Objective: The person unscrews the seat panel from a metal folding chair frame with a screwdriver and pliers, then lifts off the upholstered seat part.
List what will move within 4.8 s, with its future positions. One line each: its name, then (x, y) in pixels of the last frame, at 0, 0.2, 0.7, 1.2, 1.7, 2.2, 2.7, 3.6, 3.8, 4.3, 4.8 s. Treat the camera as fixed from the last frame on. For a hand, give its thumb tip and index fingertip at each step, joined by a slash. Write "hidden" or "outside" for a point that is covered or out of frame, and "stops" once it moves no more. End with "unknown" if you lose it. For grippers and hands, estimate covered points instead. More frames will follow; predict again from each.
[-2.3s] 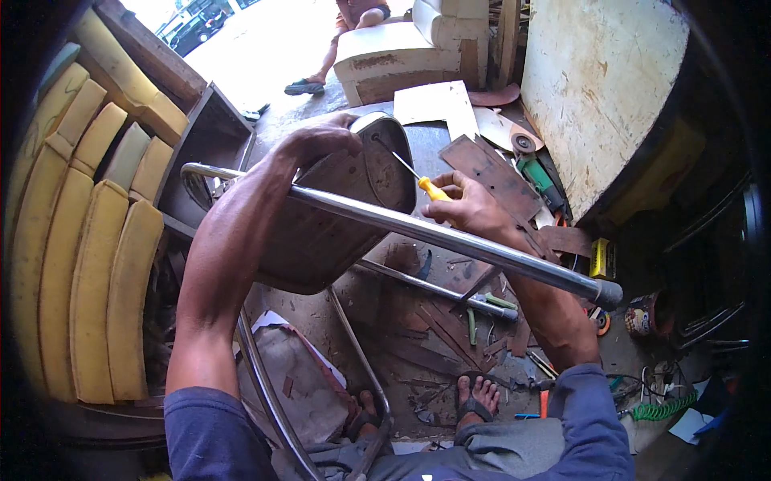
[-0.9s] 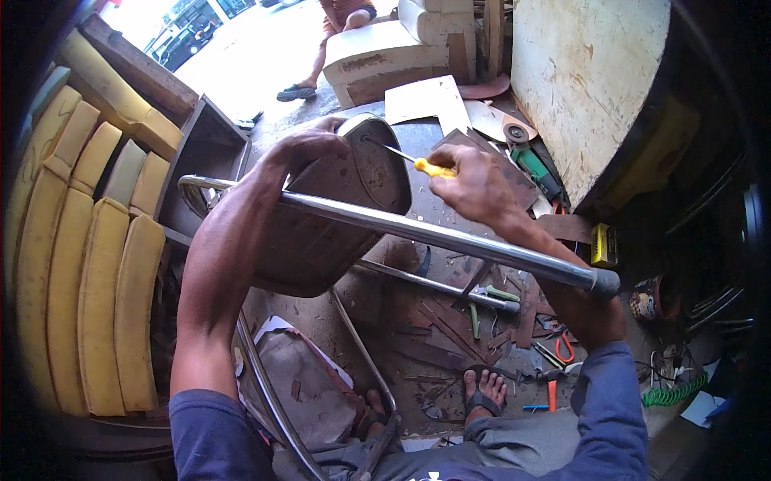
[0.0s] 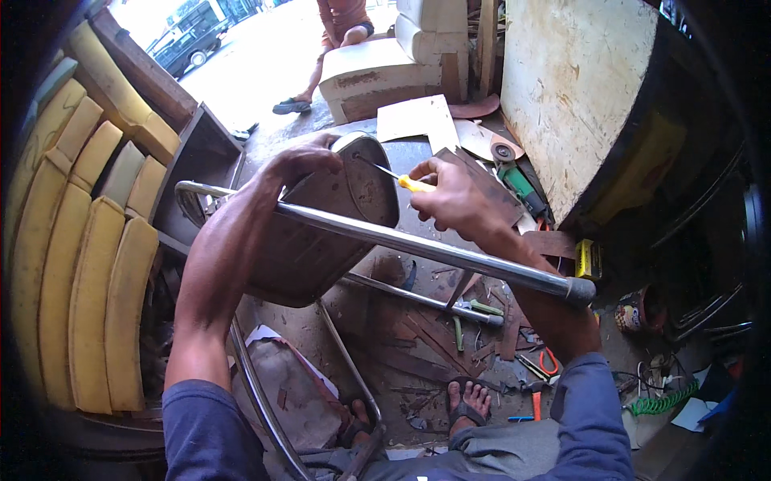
yellow-handled screwdriver: (404, 180) (408, 187) (468, 243) (462, 180) (504, 155) (550, 189) (554, 263) (246, 322) (218, 331) (290, 285) (368, 272)
metal folding chair frame with seat pan: (319, 234) (325, 235) (323, 232) (289, 235) (289, 249) (310, 284) (297, 321) (280, 345) (283, 316) (274, 331) (285, 321)
left hand: (337, 168)/(350, 151) (342, 170)/(355, 154) (331, 169)/(341, 152) (246, 157)/(260, 138) (233, 179)/(236, 149) (265, 286)/(229, 234) (246, 370)/(224, 344) (250, 373)/(237, 347) (249, 375)/(231, 348) (247, 378)/(229, 348) (235, 373)/(224, 344)
right hand: (418, 195)/(419, 175) (421, 196)/(415, 184) (457, 270)/(457, 274) (433, 188)/(437, 194) (474, 172)/(484, 175) (521, 211)/(535, 210) (541, 261)/(538, 260) (257, 352)/(257, 332) (233, 352)/(226, 328) (286, 317)/(291, 311) (360, 290)/(364, 288)

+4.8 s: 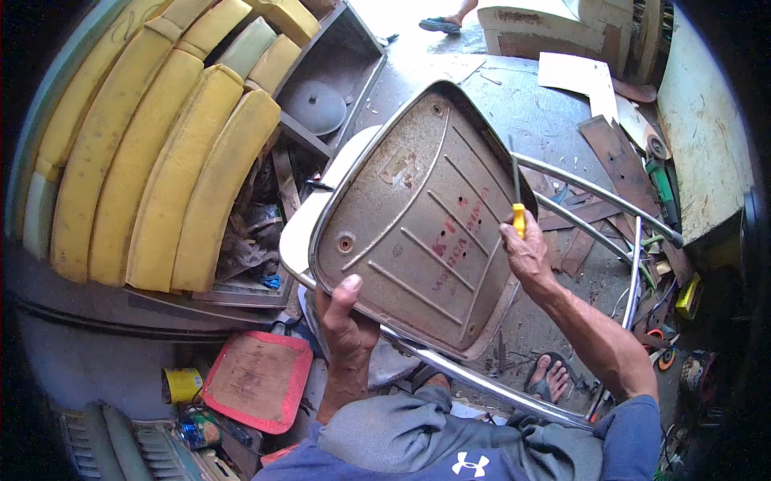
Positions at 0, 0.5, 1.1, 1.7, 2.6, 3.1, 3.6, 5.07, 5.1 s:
yellow-handled screwdriver: (518, 209) (531, 220) (532, 221) (532, 220) (525, 222) (519, 221) (521, 222) (534, 231) (534, 232)
metal folding chair frame with seat pan: (422, 234) (424, 237) (425, 240) (423, 241) (418, 234) (416, 235) (418, 234) (426, 253) (427, 255)
left hand: (351, 282)/(342, 244) (294, 262)/(322, 232) (298, 244)/(324, 222) (294, 242)/(319, 222) (322, 257)/(326, 236) (310, 248)/(325, 232) (312, 246)/(325, 237) (302, 280)/(323, 269) (300, 280)/(320, 269)
right hand: (505, 225)/(508, 225) (515, 234)/(517, 233) (516, 237)/(517, 235) (515, 237)/(517, 235) (510, 237)/(513, 237) (506, 238)/(510, 238) (508, 238)/(511, 239) (519, 246)/(521, 246) (520, 246)/(522, 247)

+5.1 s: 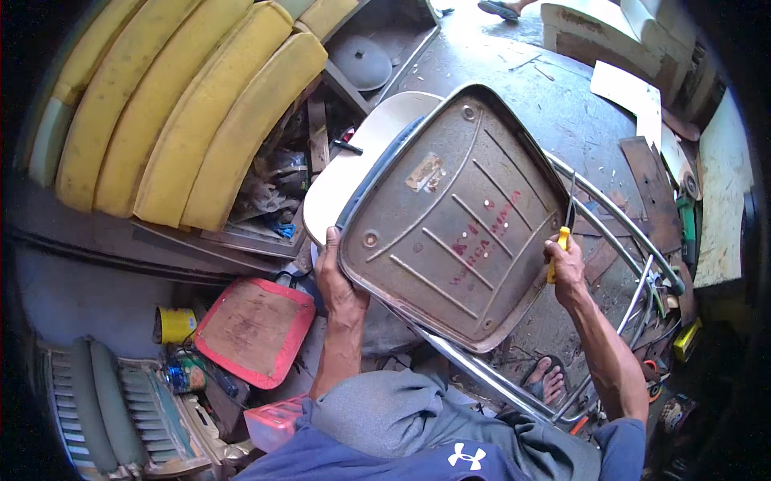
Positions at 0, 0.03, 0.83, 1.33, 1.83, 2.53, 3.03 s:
yellow-handled screwdriver: (564, 232) (564, 233) (572, 237) (582, 245) (548, 234) (532, 254) (547, 247)
metal folding chair frame with seat pan: (455, 228) (456, 230) (472, 232) (473, 230) (462, 231) stops
dark upholstered seat pad with white backing: (379, 166) (378, 168) (370, 169) (350, 176) (355, 175) (371, 177) (359, 180)
left hand: (326, 232)/(350, 224) (325, 231)/(347, 224) (306, 233)/(330, 226) (278, 237)/(298, 228) (299, 224)/(315, 221) (302, 229)/(310, 225) (325, 236)/(311, 217)
right hand: (547, 243)/(548, 243) (547, 243)/(549, 244) (558, 244)/(559, 243) (569, 253)/(571, 251) (538, 250)/(536, 249) (520, 269)/(520, 270) (530, 262)/(533, 261)

